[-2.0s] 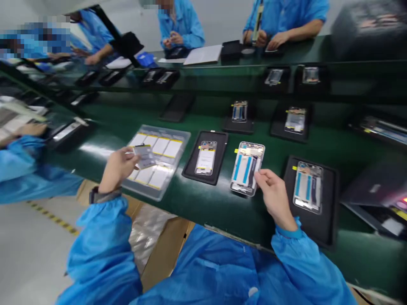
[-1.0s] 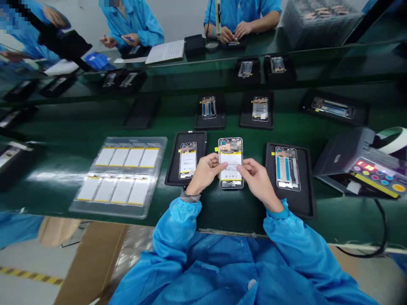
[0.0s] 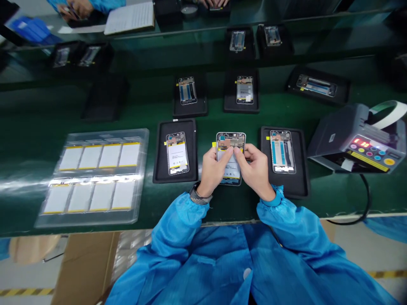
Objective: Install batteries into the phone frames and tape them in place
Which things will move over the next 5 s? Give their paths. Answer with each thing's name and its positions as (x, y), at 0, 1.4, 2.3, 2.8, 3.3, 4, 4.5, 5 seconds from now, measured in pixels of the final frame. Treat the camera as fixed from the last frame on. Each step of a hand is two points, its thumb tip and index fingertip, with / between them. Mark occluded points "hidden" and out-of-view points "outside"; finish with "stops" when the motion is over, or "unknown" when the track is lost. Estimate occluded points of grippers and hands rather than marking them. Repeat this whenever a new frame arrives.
phone frame with blue adhesive strips: (230, 158) (226, 161) (234, 154) (230, 154) (232, 155) (190, 150) (63, 94) (68, 91)
white battery with yellow edges: (230, 166) (228, 165) (234, 156) (232, 156) (233, 158) (191, 155) (40, 79) hidden
small piece of white tape: (347, 164) (347, 164) (278, 168) (241, 167) (240, 170) hidden hidden hidden
left hand: (235, 148)/(230, 151) (228, 144)/(227, 149) (237, 156)/(231, 147) (236, 155)/(229, 146) (237, 158)/(231, 147) (194, 155)/(193, 138) (53, 73)/(53, 78) (90, 75)/(88, 91)
right hand: (235, 150)/(234, 153) (291, 158)/(287, 159) (284, 173)/(283, 174) (241, 169)/(243, 173) (237, 171)/(245, 165) (195, 157)/(207, 159) (207, 160)/(208, 170) (207, 160)/(209, 167)

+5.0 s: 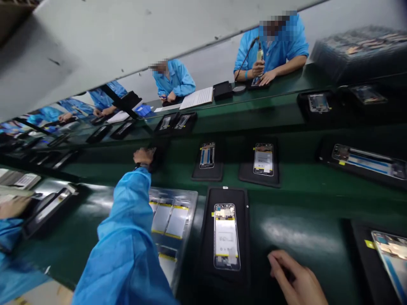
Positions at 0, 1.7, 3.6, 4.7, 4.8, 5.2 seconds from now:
phone frame with blue adhesive strips: (151, 153) (135, 174) stops
phone frame with blue adhesive strips: (207, 155) (215, 173) (307, 288) (312, 283) (315, 283) (304, 277)
white battery with yellow edges: hidden hidden (120, 252) (317, 297) (321, 301) (311, 295)
left hand: (169, 146)/(163, 154) (210, 177)/(208, 177) (120, 251)/(115, 252) (312, 291)/(294, 272) (320, 297)/(298, 279) (315, 269)/(303, 255)
right hand: (270, 260)/(269, 265) (287, 263)/(280, 255) outside outside/(328, 295) (341, 299)/(330, 294) (324, 291)/(325, 299)

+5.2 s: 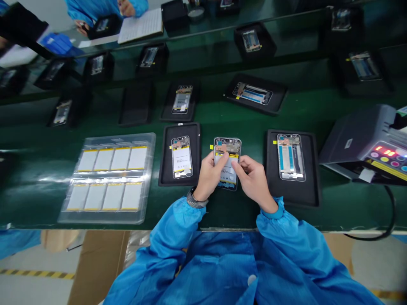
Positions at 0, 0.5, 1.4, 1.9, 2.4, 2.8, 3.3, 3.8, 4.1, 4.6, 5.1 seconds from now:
phone frame with blue adhesive strips: (226, 164) (233, 165) (231, 165) (232, 166) (235, 167) (228, 163) (232, 162) (230, 160) stops
white battery with yellow edges: (227, 169) (232, 172) (231, 172) (232, 174) (234, 172) (228, 166) (232, 165) (231, 162) stops
small piece of white tape: (367, 175) (367, 175) (367, 175) (367, 175) (367, 175) (367, 175) (368, 175) (298, 178) (242, 176) (239, 174) (239, 174)
left hand: (230, 154)/(229, 153) (235, 157)/(234, 157) (234, 157)/(232, 158) (235, 159)/(231, 162) (238, 166)/(236, 157) (228, 156)/(227, 152) (234, 166)/(231, 154) (232, 163)/(231, 152) stops
right hand: (232, 162)/(235, 170) (237, 157)/(240, 168) (235, 159)/(233, 161) (236, 160)/(236, 163) (240, 157)/(239, 160) (403, 183)/(397, 190) (370, 178)/(369, 183) (300, 181)/(302, 183) (241, 176)/(245, 182) stops

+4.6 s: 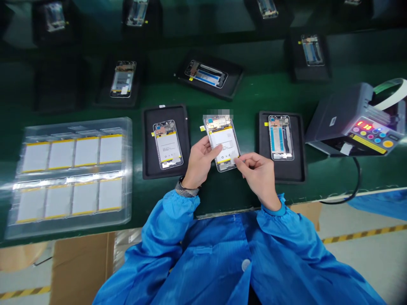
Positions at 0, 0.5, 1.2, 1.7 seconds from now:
right hand: (235, 159)/(238, 164) (234, 159)/(238, 165) (233, 159)/(237, 165) (228, 156)/(228, 155)

